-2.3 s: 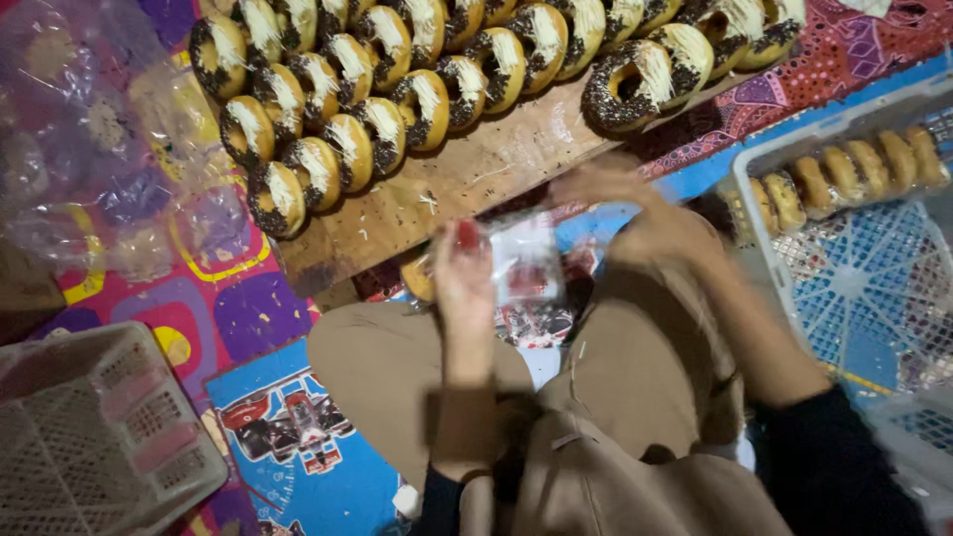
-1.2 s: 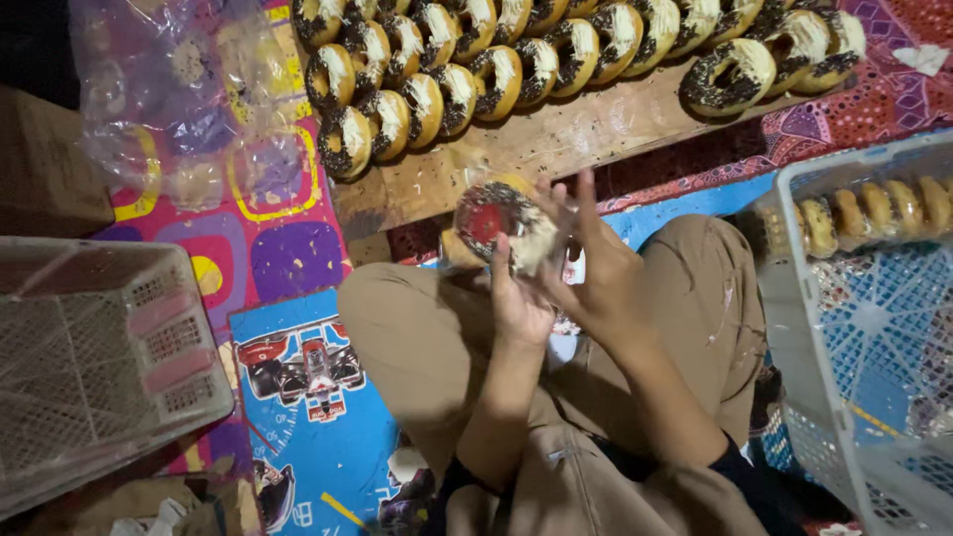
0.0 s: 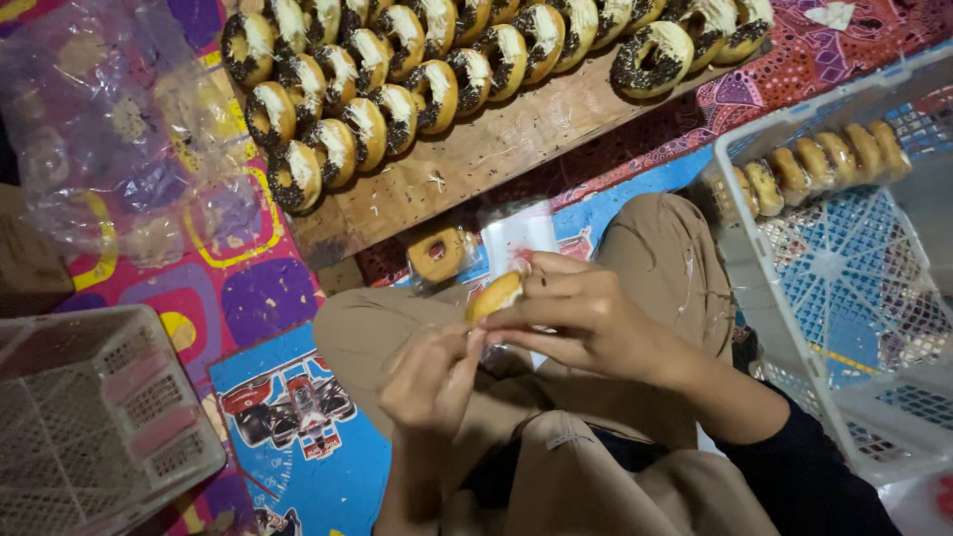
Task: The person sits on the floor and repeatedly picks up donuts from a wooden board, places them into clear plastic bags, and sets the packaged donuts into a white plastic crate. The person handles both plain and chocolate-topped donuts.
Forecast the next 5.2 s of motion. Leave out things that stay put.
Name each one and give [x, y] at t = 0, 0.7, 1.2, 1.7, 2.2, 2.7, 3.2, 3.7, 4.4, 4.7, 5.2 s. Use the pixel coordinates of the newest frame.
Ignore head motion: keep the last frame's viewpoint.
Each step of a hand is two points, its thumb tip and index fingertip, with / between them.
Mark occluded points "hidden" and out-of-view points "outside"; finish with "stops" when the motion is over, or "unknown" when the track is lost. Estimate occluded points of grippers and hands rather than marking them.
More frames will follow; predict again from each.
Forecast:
chocolate and cream donut: [497, 298] [356, 360] [375, 332] [440, 272] [446, 279] [763, 284] [738, 260] [774, 255] stops
stack of wrapped donuts: [436, 255] [436, 255] [436, 255] [454, 250] [469, 246] [787, 220] [773, 239] [800, 238] stops
clear bag with red logo: [497, 302] [359, 364] [374, 332] [440, 274] [446, 279] [765, 283] [739, 259] hidden hidden hidden hidden
clear bag with red logo: hidden hidden hidden hidden hidden hidden hidden [524, 248] [527, 241] [665, 171] [453, 249]
left hand: [478, 328]/[467, 333] [305, 359]/[306, 361] [329, 356]/[330, 362] [417, 304]/[401, 303] [426, 255]/[435, 251] [652, 296]/[652, 214] [459, 272]/[494, 264] [463, 315]/[487, 308] [532, 241]/[522, 235] [669, 262]/[678, 230] [426, 236]/[434, 230]
right hand: [506, 341]/[493, 323] [569, 258]/[538, 235] [406, 308]/[417, 318] [446, 278]/[465, 250] [441, 283]/[468, 237] [747, 307]/[803, 228] [764, 243]/[793, 215] [540, 263]/[539, 250] [545, 281]/[541, 271] [625, 231]/[619, 211] [666, 114]/[662, 8]

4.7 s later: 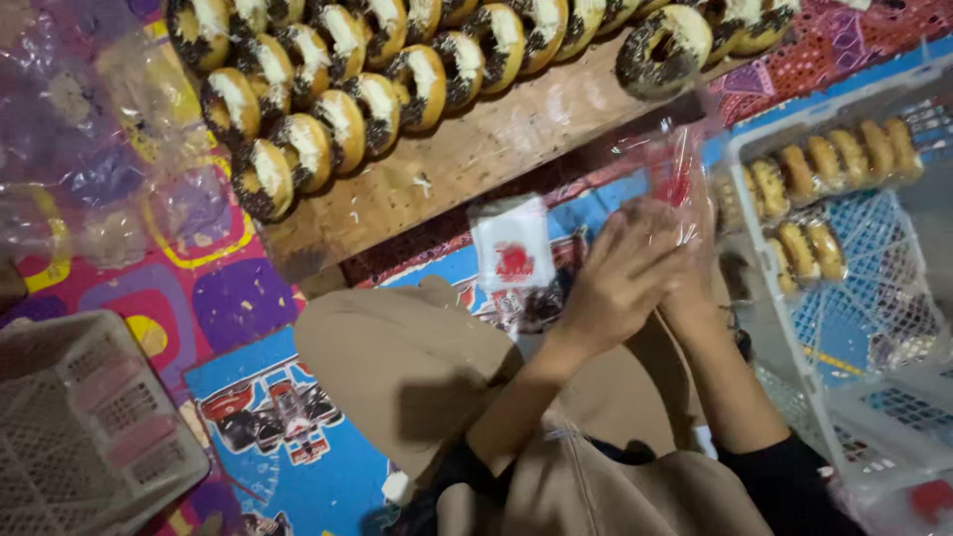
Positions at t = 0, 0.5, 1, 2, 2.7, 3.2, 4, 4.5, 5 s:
chocolate and cream donut: [664, 52] [656, 44] [508, 264] [527, 390] [409, 388] [426, 344] [421, 254] stops
clear bag with red logo: [670, 179] [433, 261] [494, 260] [526, 393] [407, 384] [426, 344] [424, 252] stops
clear bag with red logo: hidden hidden hidden hidden hidden [516, 245] [598, 314] [569, 219] [441, 208]
left hand: [673, 286]/[684, 251] [403, 247]/[412, 239] [435, 258]/[444, 226] [507, 371]/[501, 356] [348, 339]/[348, 337] [400, 356]/[395, 370] [572, 267]/[581, 258] [598, 278]/[605, 258] [403, 194]/[412, 182]
right hand: [622, 239]/[616, 215] [672, 105]/outside [531, 296]/[550, 208] [564, 347]/[545, 285] [497, 356]/[460, 313] [518, 264]/[538, 268] [581, 277]/[567, 238] [589, 266]/[549, 226] [676, 95]/outside

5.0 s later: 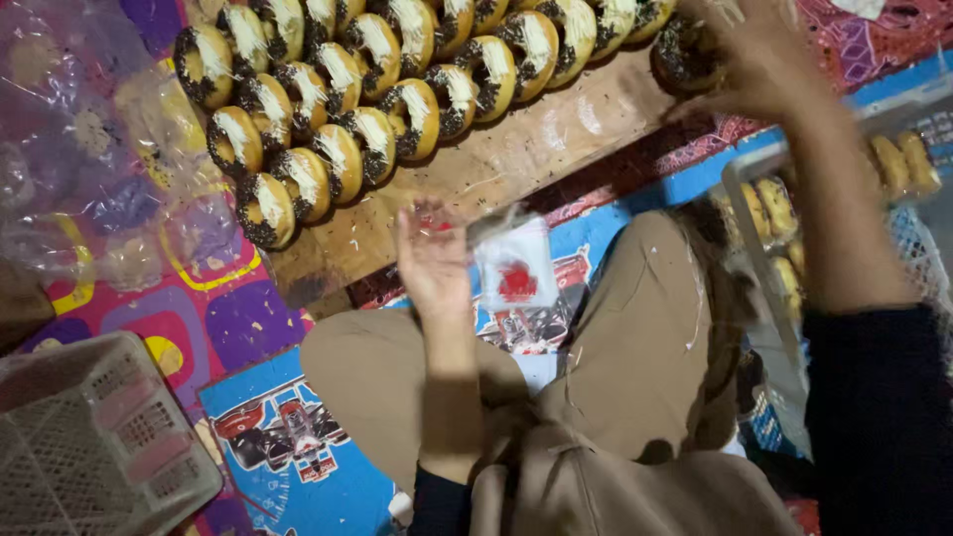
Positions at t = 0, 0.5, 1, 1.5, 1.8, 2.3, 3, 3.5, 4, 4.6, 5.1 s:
chocolate and cream donut: [691, 54] [525, 278] [424, 294] [497, 456] [472, 423] [405, 410] [427, 326] [430, 274] [426, 272] [409, 276] [409, 276]
clear bag with red logo: [438, 231] [451, 247] [405, 307] [475, 505] [436, 493] [389, 418] [423, 326] [427, 274] [425, 273] [419, 281] [419, 281]
clear bag with red logo: hidden hidden hidden hidden hidden hidden [518, 267] [508, 270] [506, 260] [592, 240] [416, 253]
left hand: [401, 217]/[411, 205] [420, 249]/[428, 216] [409, 297]/[422, 245] [496, 377]/[481, 369] [475, 437]/[463, 436] [347, 339]/[357, 340] [387, 324]/[386, 328] [431, 270]/[422, 266] [455, 275]/[438, 255] [604, 296]/[617, 276] [381, 249]/[395, 234]
right hand: [669, 124]/[670, 8] [526, 296]/[585, 183] [479, 334]/[496, 253] [544, 373]/[525, 308] [525, 424]/[505, 424] [469, 358]/[435, 318] [512, 268]/[518, 256] [520, 253]/[513, 238] [514, 256]/[510, 243] [577, 274]/[578, 234] [712, 110]/outside

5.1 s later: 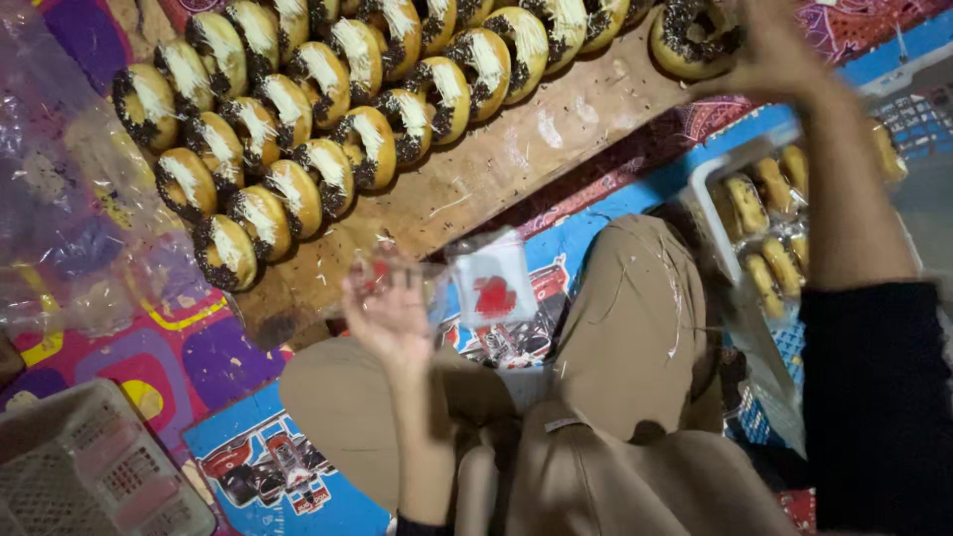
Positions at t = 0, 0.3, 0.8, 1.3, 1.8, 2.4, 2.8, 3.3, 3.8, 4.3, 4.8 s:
chocolate and cream donut: [695, 39] [681, 45] [500, 360] [419, 362] [408, 370] [402, 389] [406, 386] [375, 396] [474, 495] [444, 472] [380, 481]
clear bag with red logo: [387, 283] [390, 297] [439, 301] [414, 351] [411, 356] [392, 373] [397, 373] [369, 387] [476, 485] [446, 473] [379, 479]
left hand: [349, 283]/[364, 265] [332, 307]/[365, 271] [390, 302]/[413, 256] [362, 347]/[383, 294] [354, 351]/[383, 298] [337, 383]/[383, 301] [338, 387]/[381, 300] [387, 429]/[397, 310] [462, 443]/[457, 408] [447, 502]/[437, 493] [309, 437]/[314, 434]
right hand: [684, 110]/outside [684, 92]/outside [521, 368]/[569, 272] [466, 411]/[496, 311] [506, 337]/[516, 297] [516, 360]/[524, 319] [502, 422]/[501, 363] [468, 432]/[469, 386] [508, 428]/[493, 393] [464, 503]/[447, 508] [436, 439]/[403, 395]

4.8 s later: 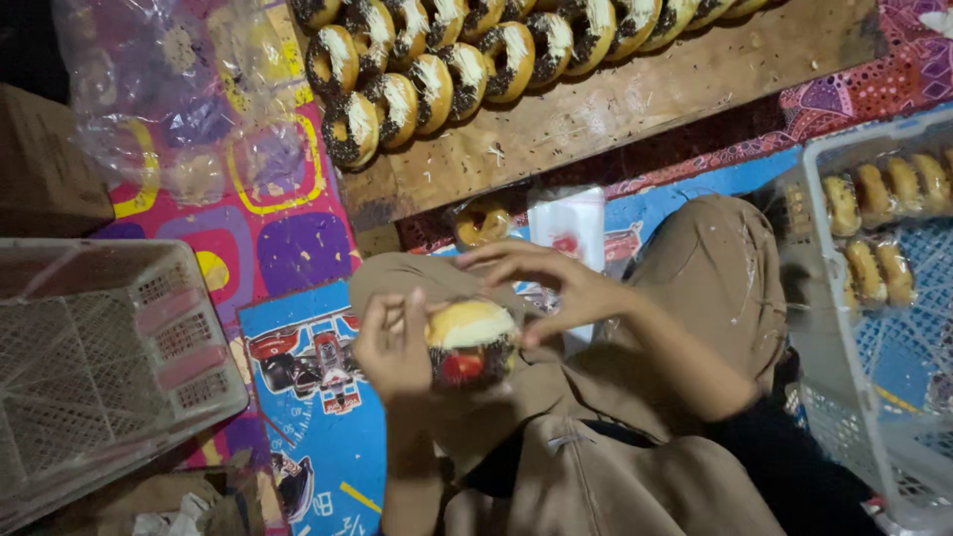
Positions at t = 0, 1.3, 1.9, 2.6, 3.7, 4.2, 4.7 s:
chocolate and cream donut: [471, 342] [464, 228] [488, 209] [488, 209] hidden hidden hidden
chocolate and cream donut: [351, 130] [351, 130] [351, 130] [339, 119] [498, 253] [460, 264] [498, 262]
clear bag with red logo: [468, 342] [464, 228] [488, 209] [488, 209] hidden hidden hidden
clear bag with red logo: hidden [574, 234] [603, 245] [315, 280] [447, 236] [454, 245] [501, 249]
left hand: [406, 293]/[407, 294] [494, 221]/[477, 209] [603, 241]/[606, 214] [256, 280]/[274, 255] [397, 248]/[399, 204] [413, 274]/[381, 183] [473, 276]/[457, 227]
right hand: [524, 325]/[504, 276] [580, 238]/[581, 227] [608, 255]/[596, 235] [370, 148]/[330, 64] [504, 300]/[536, 185] [501, 304]/[537, 186] [512, 286]/[530, 223]

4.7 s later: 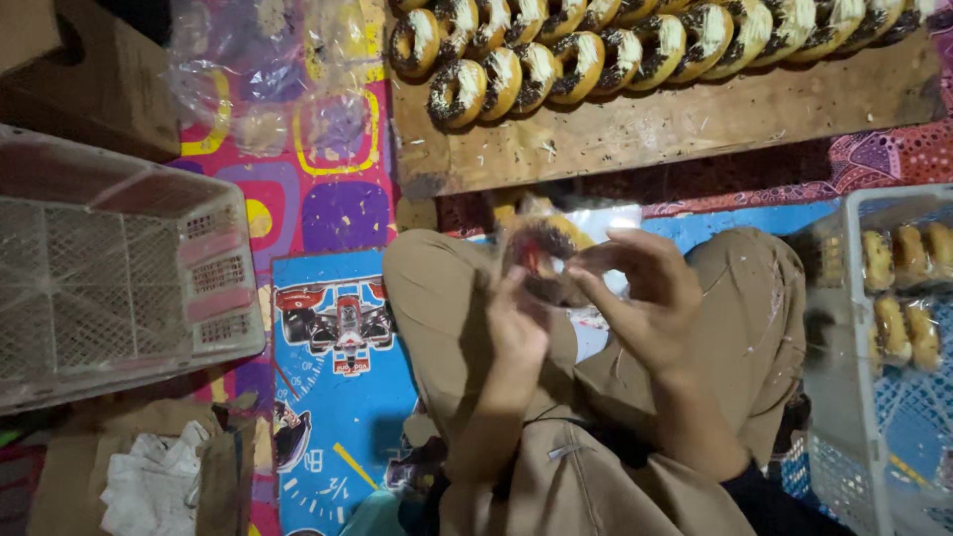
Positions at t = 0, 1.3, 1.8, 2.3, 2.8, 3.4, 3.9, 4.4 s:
chocolate and cream donut: hidden hidden hidden hidden [809, 274] outside outside outside
chocolate and cream donut: hidden hidden hidden hidden [795, 303] outside stops
chocolate and cream donut: [546, 258] [478, 290] [507, 274] [542, 248] [744, 357] [866, 346] outside outside
clear bag with red logo: hidden hidden hidden hidden [795, 303] outside stops
clear bag with red logo: [542, 258] [477, 289] [507, 276] [542, 249] [739, 359] [861, 347] outside outside
left hand: [519, 270]/[508, 227] [429, 247]/[427, 251] [487, 289]/[472, 298] [526, 240]/[513, 235] [730, 318]/[722, 253] [627, 273]/[629, 251] [550, 264]/[557, 257] [575, 289]/[568, 265]
right hand: [565, 272]/[594, 213] [515, 258]/[525, 259] [527, 279]/[545, 283] [552, 235]/[540, 243] [775, 363]/[812, 290] [945, 322]/outside outside [763, 276]/[752, 271]

